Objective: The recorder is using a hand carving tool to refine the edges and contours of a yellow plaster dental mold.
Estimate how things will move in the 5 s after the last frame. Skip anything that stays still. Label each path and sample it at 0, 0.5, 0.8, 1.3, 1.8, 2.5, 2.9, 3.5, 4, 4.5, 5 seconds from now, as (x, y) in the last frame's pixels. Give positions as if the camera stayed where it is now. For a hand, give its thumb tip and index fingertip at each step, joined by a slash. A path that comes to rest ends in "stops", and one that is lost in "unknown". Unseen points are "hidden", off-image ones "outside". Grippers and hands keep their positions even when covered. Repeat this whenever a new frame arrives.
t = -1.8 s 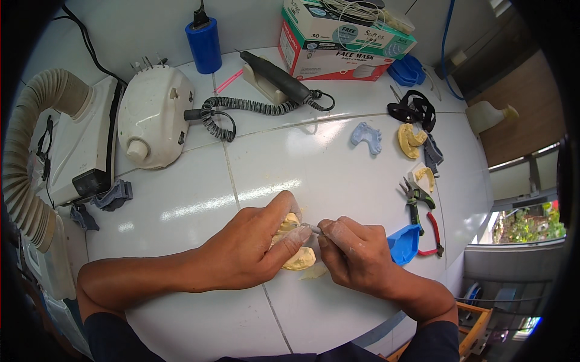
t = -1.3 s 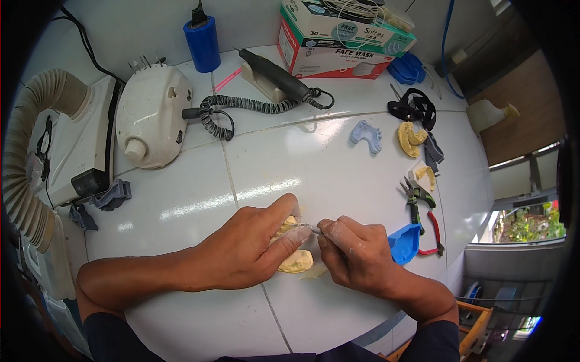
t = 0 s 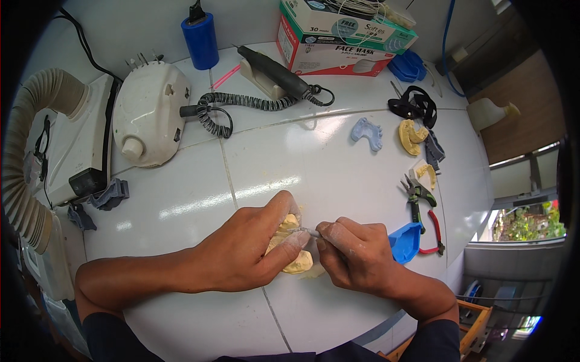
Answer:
yellow plaster dental mold: (288, 244) (291, 250) (288, 248) (288, 252) (287, 247) (288, 251) (280, 224) (289, 216) (295, 215) (288, 208) (289, 206)
metal hand carving tool: (314, 233) (314, 231) (314, 232) (314, 232) (315, 235) (314, 230) (338, 199) (347, 170) (334, 178) (339, 159) (344, 186)
left hand: (305, 239)/(287, 228) (306, 237)/(290, 228) (305, 237)/(285, 229) (303, 237)/(287, 233) (305, 240)/(290, 231) (307, 234)/(285, 231) (300, 232)/(293, 216) (293, 216)/(309, 190) (293, 224)/(311, 189) (297, 225)/(304, 196) (289, 218)/(297, 187)
right hand: (323, 243)/(320, 233) (323, 244)/(319, 229) (321, 244)/(320, 231) (320, 244)/(320, 231) (325, 244)/(321, 234) (324, 239)/(320, 230) (347, 213)/(343, 208) (353, 185)/(352, 173) (348, 191)/(340, 177) (348, 171)/(340, 161) (342, 208)/(340, 189)

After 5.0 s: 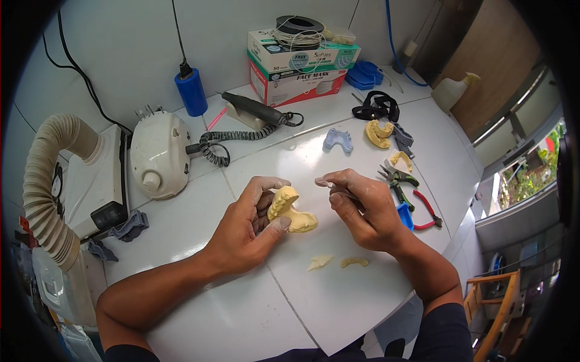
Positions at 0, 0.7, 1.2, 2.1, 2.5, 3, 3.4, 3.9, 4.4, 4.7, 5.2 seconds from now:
yellow plaster dental mold: (286, 210) (289, 223) (281, 221) (283, 220) (285, 221) (290, 224) (291, 223) (291, 221) (301, 224) (296, 224) (284, 221)
metal hand carving tool: (328, 185) (318, 234) (310, 233) (306, 236) (306, 237) (305, 235) (308, 232) (308, 238) (306, 234) (310, 232) (309, 237)
left hand: (289, 220)/(290, 194) (309, 282)/(302, 198) (308, 259)/(292, 196) (296, 245)/(290, 198) (297, 243)/(293, 202) (293, 243)/(296, 210) (294, 242)/(294, 208) (296, 246)/(293, 204) (295, 248)/(300, 210) (299, 244)/(298, 210) (299, 249)/(294, 203)
right hand: (331, 203)/(325, 188) (308, 254)/(315, 230) (319, 240)/(316, 231) (321, 244)/(311, 233) (320, 245)/(309, 233) (317, 245)/(307, 232) (323, 238)/(318, 232) (329, 243)/(319, 236) (321, 243)/(317, 234) (319, 239)/(316, 229) (321, 244)/(318, 238)

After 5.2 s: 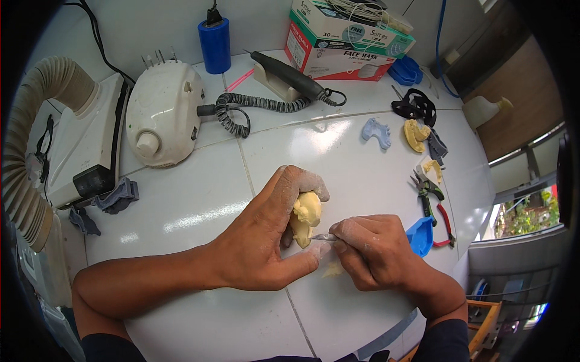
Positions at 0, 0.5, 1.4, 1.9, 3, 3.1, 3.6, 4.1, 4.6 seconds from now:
metal hand carving tool: (327, 237) (324, 235) (325, 225) (325, 232) (327, 218) (326, 223) (326, 230) (327, 220) (330, 227)
left hand: (317, 251)/(322, 197) (315, 247)/(318, 195) (316, 231)/(317, 207) (318, 243)/(319, 196) (322, 233)/(319, 199) (324, 243)/(320, 198) (317, 236)/(324, 204) (320, 229)/(319, 207) (318, 244)/(324, 180)
right hand: (338, 247)/(338, 240) (333, 246)/(333, 239) (329, 241)/(326, 225) (335, 243)/(334, 234) (331, 233)/(330, 216) (335, 234)/(332, 219) (332, 242)/(330, 232) (330, 237)/(326, 215) (343, 236)/(347, 233)

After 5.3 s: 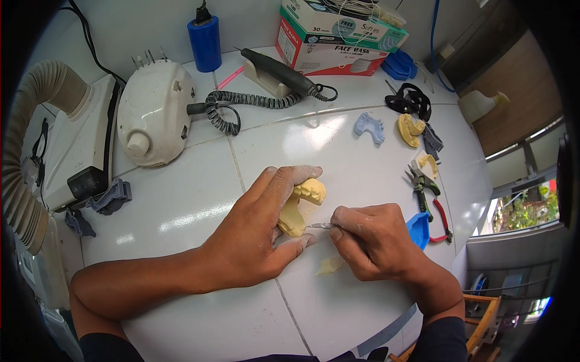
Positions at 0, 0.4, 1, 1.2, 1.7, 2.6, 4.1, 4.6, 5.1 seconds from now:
yellow plaster dental mold: (297, 206) (288, 194) (284, 203) (287, 204) (289, 208) (288, 210) (285, 211) (286, 215) (287, 208)
metal hand carving tool: (324, 225) (331, 214) (323, 218) (322, 220) (319, 223) stops
left hand: (308, 241)/(318, 172) (308, 232)/(300, 160) (306, 230)/(309, 162) (304, 229)/(308, 163) (306, 228)/(314, 169) (305, 230)/(315, 174) (307, 228)/(313, 178) (306, 230)/(313, 183) (307, 229)/(311, 172)
right hand: (337, 235)/(345, 233) (340, 224)/(344, 224) (331, 228)/(341, 229) (328, 230)/(339, 230) (326, 235)/(340, 234) (323, 238)/(336, 235) (323, 240)/(332, 233) (322, 236)/(335, 235) (323, 239)/(336, 237)

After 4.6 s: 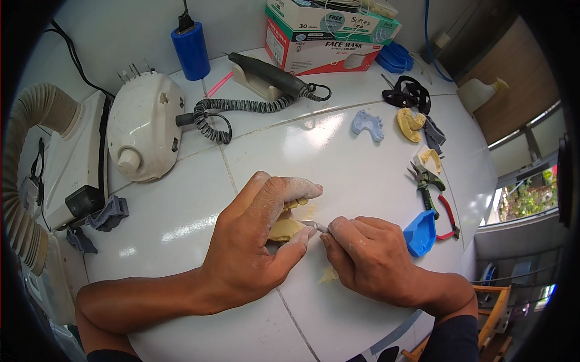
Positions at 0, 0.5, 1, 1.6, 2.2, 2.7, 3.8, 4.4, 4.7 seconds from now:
yellow plaster dental mold: (285, 224) (285, 217) (282, 218) (280, 213) (280, 215) (279, 213) (283, 218) (286, 224) (289, 224)
left hand: (306, 237)/(310, 189) (307, 236)/(308, 177) (306, 236)/(307, 182) (305, 231)/(302, 175) (308, 235)/(300, 174) (306, 235)/(299, 171) (310, 237)/(306, 181) (307, 234)/(311, 185) (306, 238)/(316, 190)

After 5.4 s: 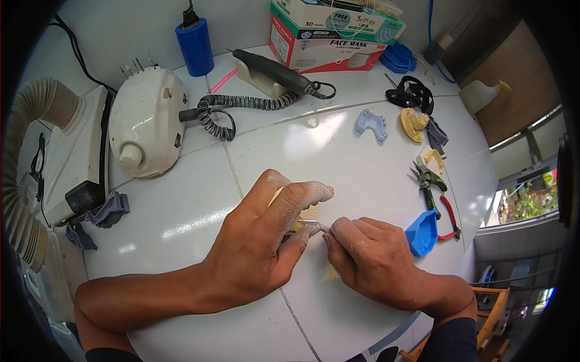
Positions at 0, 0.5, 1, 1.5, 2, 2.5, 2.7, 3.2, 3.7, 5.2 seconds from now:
yellow plaster dental mold: (292, 221) (291, 217) (293, 218) (292, 222) (290, 220) (293, 225) (292, 226) (293, 226) (287, 202) (284, 201)
left hand: (308, 235)/(323, 194) (308, 231)/(319, 183) (310, 236)/(321, 184) (311, 237)/(322, 194) (310, 234)/(319, 189) (310, 239)/(325, 200) (311, 241)/(326, 205) (312, 241)/(328, 200) (309, 241)/(328, 210) (308, 244)/(329, 203)

